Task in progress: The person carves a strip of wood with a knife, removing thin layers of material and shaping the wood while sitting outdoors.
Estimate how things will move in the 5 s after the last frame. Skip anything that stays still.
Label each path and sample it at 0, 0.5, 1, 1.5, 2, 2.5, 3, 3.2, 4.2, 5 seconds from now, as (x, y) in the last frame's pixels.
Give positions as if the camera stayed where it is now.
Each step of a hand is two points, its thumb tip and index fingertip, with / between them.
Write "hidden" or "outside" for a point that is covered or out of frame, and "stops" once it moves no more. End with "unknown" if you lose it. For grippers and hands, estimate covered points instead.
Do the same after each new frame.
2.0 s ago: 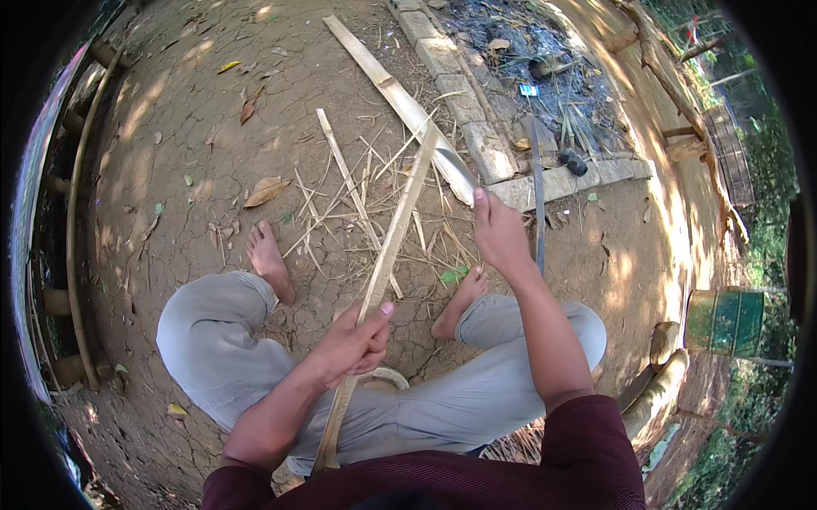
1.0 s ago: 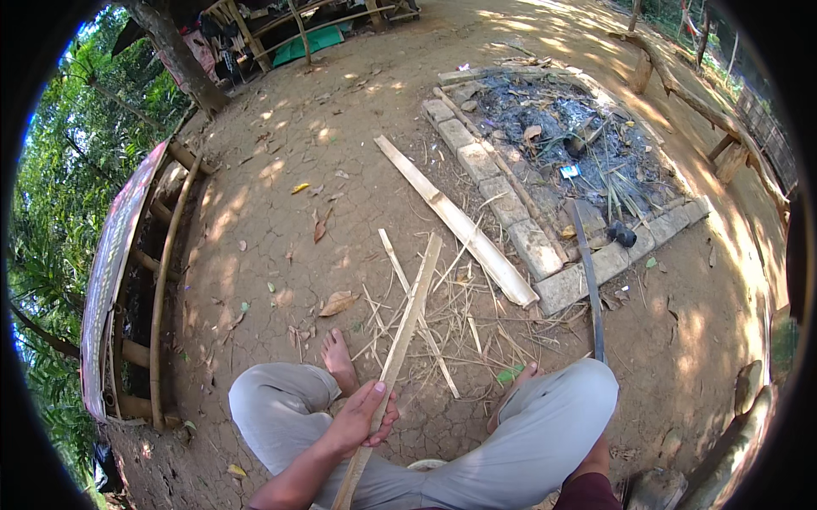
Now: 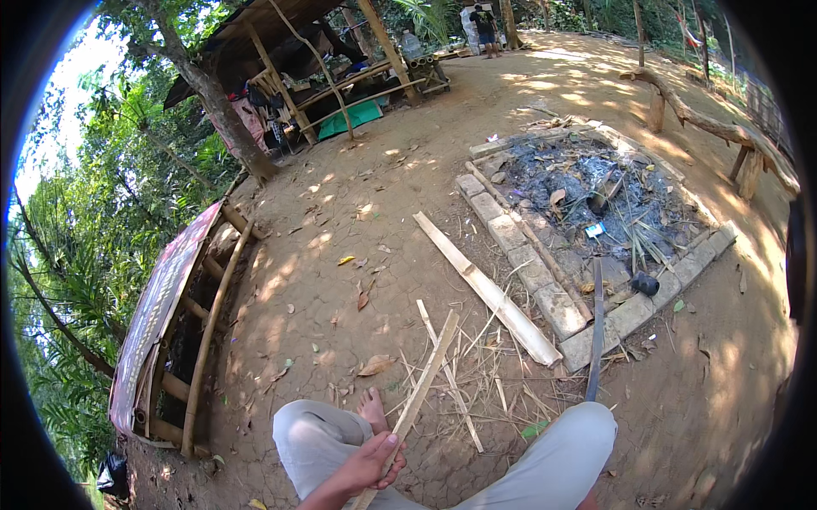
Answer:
long bamboo strip: (411, 411) (309, 461) (152, 410) (263, 348) (309, 295) (297, 296) (288, 315) (260, 334) (302, 357) (345, 334)
curved carving knife: hidden hidden (429, 410) (375, 405) (376, 337) (359, 338) (341, 362) (315, 392) (317, 343) (362, 329)
left hand: (394, 438)/(406, 450) (299, 478)/(319, 488) (129, 388)/(154, 389) (218, 460)/(211, 452) outside outside outside (213, 362)/(233, 365) (300, 334)/(315, 342) (344, 328)/(351, 334)
right hand: (570, 429)/(576, 428) (526, 444)/(536, 442) (428, 429)/(448, 423) (366, 448)/(391, 442) (359, 381)/(383, 377) (344, 378)/(364, 374) (318, 386)/(339, 391) (293, 411)/(309, 418) (323, 355)/(349, 365) (361, 331)/(378, 331)

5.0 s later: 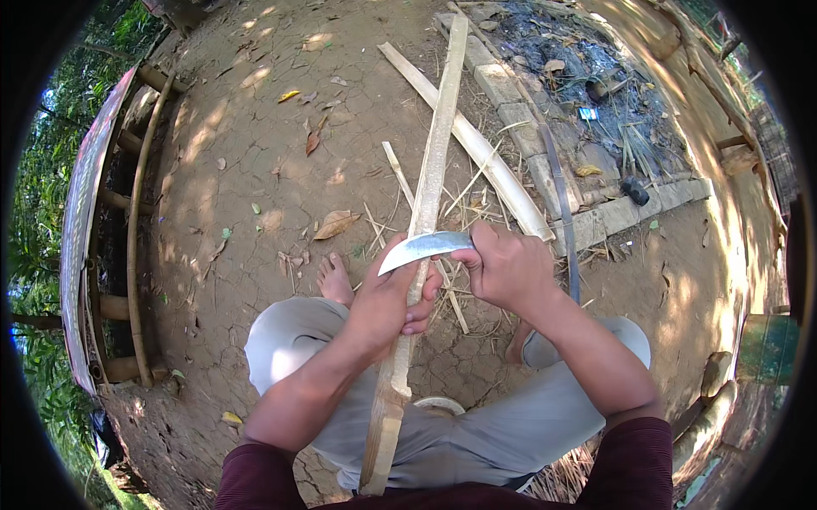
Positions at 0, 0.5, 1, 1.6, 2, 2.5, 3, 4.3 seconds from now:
long bamboo strip: (417, 261) (462, 278) (480, 304) (508, 307) (494, 307) (451, 296) (465, 300) (442, 315)
curved carving knife: (444, 242) (518, 195) (541, 196) (557, 212) (556, 189) (499, 246) (512, 219) (457, 293)
left hand: (416, 249)/(431, 259) (464, 274)/(474, 291) (493, 288)/(500, 306) (511, 298)/(517, 316) (503, 293)/(511, 312) (443, 305)/(462, 313) (456, 320)/(466, 339) (443, 316)/(457, 331)
right hand: (451, 250)/(480, 247) (533, 203)/(554, 208) (554, 216)/(555, 244) (568, 218)/(588, 223) (568, 197)/(586, 203) (516, 263)/(540, 271) (522, 230)/(549, 230) (476, 304)/(503, 292)

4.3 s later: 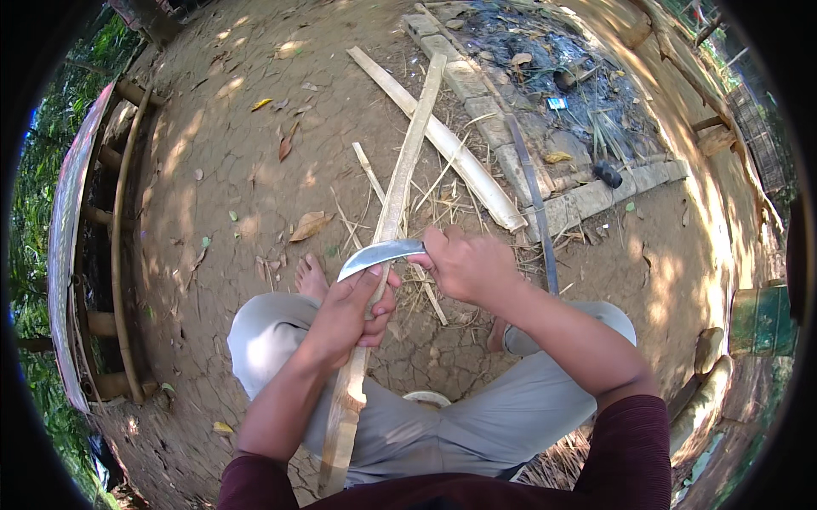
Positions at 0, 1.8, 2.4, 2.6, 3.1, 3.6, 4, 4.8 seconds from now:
long bamboo strip: (379, 268) (426, 263) (407, 261) (435, 258) (493, 285) (464, 317) (383, 271) (364, 312)
curved carving knife: (396, 249) (483, 112) (558, 97) (560, 91) (590, 115) (553, 111) (421, 190) (534, 95)
left hand: (379, 267)/(396, 284) (410, 292)/(426, 313) (398, 292)/(416, 311) (409, 292)/(442, 306) (412, 380)/(435, 338) (484, 216)/(518, 250) (408, 206)/(430, 225) (375, 264)/(383, 274)
right hand: (415, 258)/(442, 247) (494, 157)/(499, 154) (533, 108)/(533, 119) (532, 102)/(541, 111) (556, 150)/(549, 145) (579, 158)/(563, 190) (448, 206)/(470, 213) (518, 102)/(526, 133)

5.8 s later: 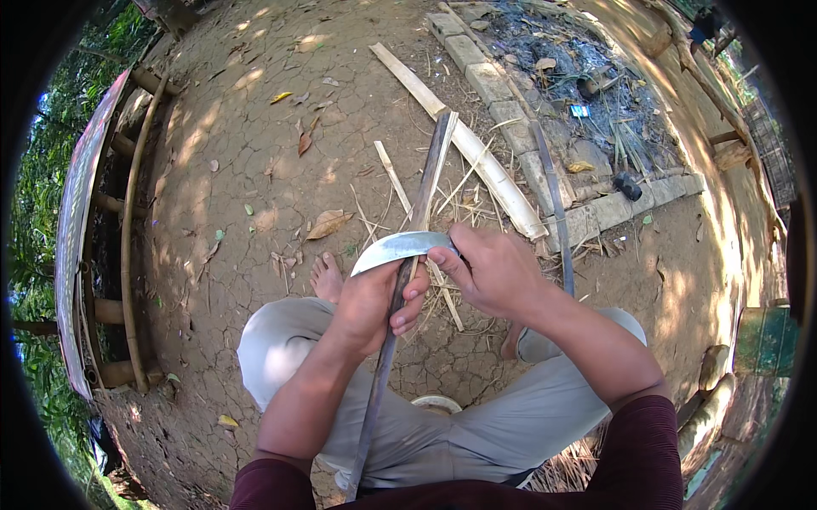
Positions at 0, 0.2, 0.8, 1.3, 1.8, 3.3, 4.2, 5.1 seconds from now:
long bamboo strip: (400, 296) (409, 297) (400, 312) (399, 305) (384, 294) (430, 314) (396, 287) (418, 293)
curved carving knife: (424, 242) (426, 246) (570, 84) (425, 228) (453, 159) (482, 170) (525, 108) (470, 179)
left hand: (400, 245)/(425, 260) (414, 250)/(428, 274) (399, 261)/(409, 296) (426, 251)/(430, 284) (405, 247)/(410, 280) (443, 256)/(459, 284) (390, 241)/(420, 270) (416, 245)/(444, 272)
right hand: (432, 258)/(460, 251) (436, 258)/(467, 247) (561, 105)/(568, 127) (440, 238)/(472, 237) (478, 172)/(495, 194) (489, 184)/(516, 191) (527, 133)/(537, 165) (490, 201)/(509, 210)

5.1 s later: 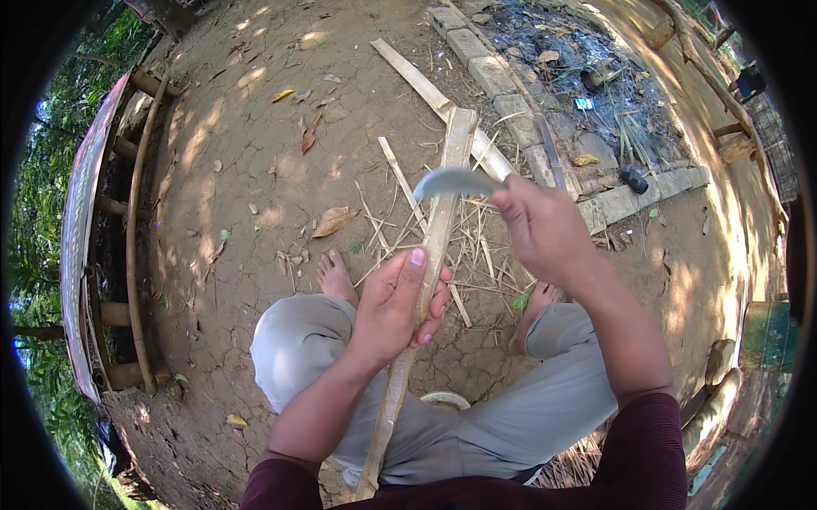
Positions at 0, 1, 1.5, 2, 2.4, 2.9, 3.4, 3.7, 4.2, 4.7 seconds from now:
long bamboo strip: (420, 300) (420, 301) (403, 299) (462, 296) (471, 270) (442, 270) (421, 291) (435, 296) (442, 302) (461, 292)
curved carving knife: (470, 182) (433, 263) (594, 89) (549, 134) (514, 152) (452, 233) (440, 263) (459, 242) (555, 152) (495, 222)
left hand: (417, 252)/(446, 277) (418, 256)/(444, 282) (407, 252)/(436, 282) (428, 250)/(478, 272) (456, 272)/(480, 301) (432, 258)/(455, 287) (416, 277)/(435, 306) (432, 276)/(451, 307) (443, 284)/(457, 315) (461, 277)/(472, 308)
right hand: (490, 205)/(511, 212) (450, 267)/(483, 257) (586, 106)/(578, 143) (512, 166)/(520, 184) (528, 177)/(540, 197) (465, 240)/(496, 231) (462, 270)/(490, 268) (471, 253)/(504, 245) (568, 172)/(574, 200) (505, 229)/(532, 227)

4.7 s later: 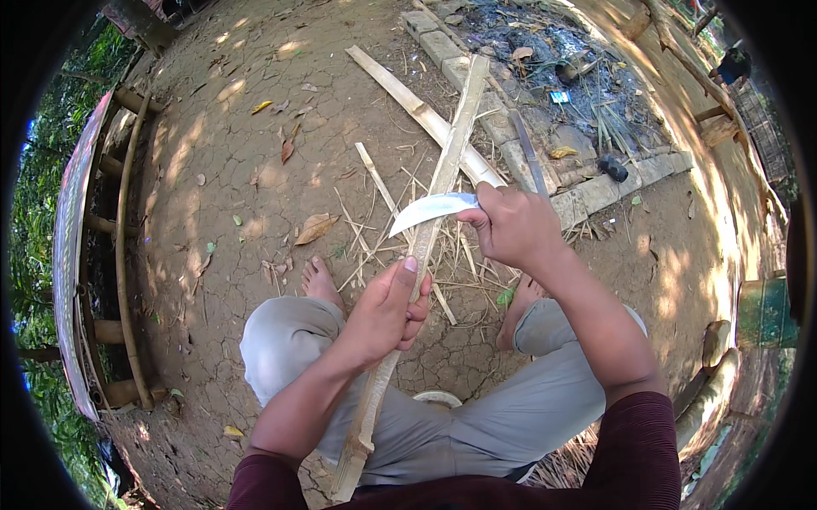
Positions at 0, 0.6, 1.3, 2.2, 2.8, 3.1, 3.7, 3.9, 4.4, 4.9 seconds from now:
long bamboo strip: (412, 272) (404, 256) (460, 243) (425, 216) (441, 221) (421, 214) (420, 208) (429, 209) (455, 243) (471, 218)
curved carving knife: (447, 204) (504, 108) (526, 122) (427, 252) (482, 152) (432, 230) (437, 235) (451, 222) (536, 98) (500, 156)
left hand: (411, 256)/(425, 288) (394, 258)/(411, 292) (415, 232)/(464, 261) (408, 239)/(428, 261) (422, 262)/(438, 285) (402, 253)/(424, 277) (404, 248)/(425, 271) (415, 251)/(434, 275) (432, 266)/(443, 299) (449, 273)/(459, 309)
right hand: (457, 210)/(486, 209) (523, 128)/(532, 164) (493, 139)/(506, 156) (437, 266)/(472, 250) (481, 179)/(513, 183) (451, 234)/(484, 222) (463, 230)/(494, 228) (465, 230)/(499, 220) (538, 119)/(562, 144) (534, 147)/(559, 163)

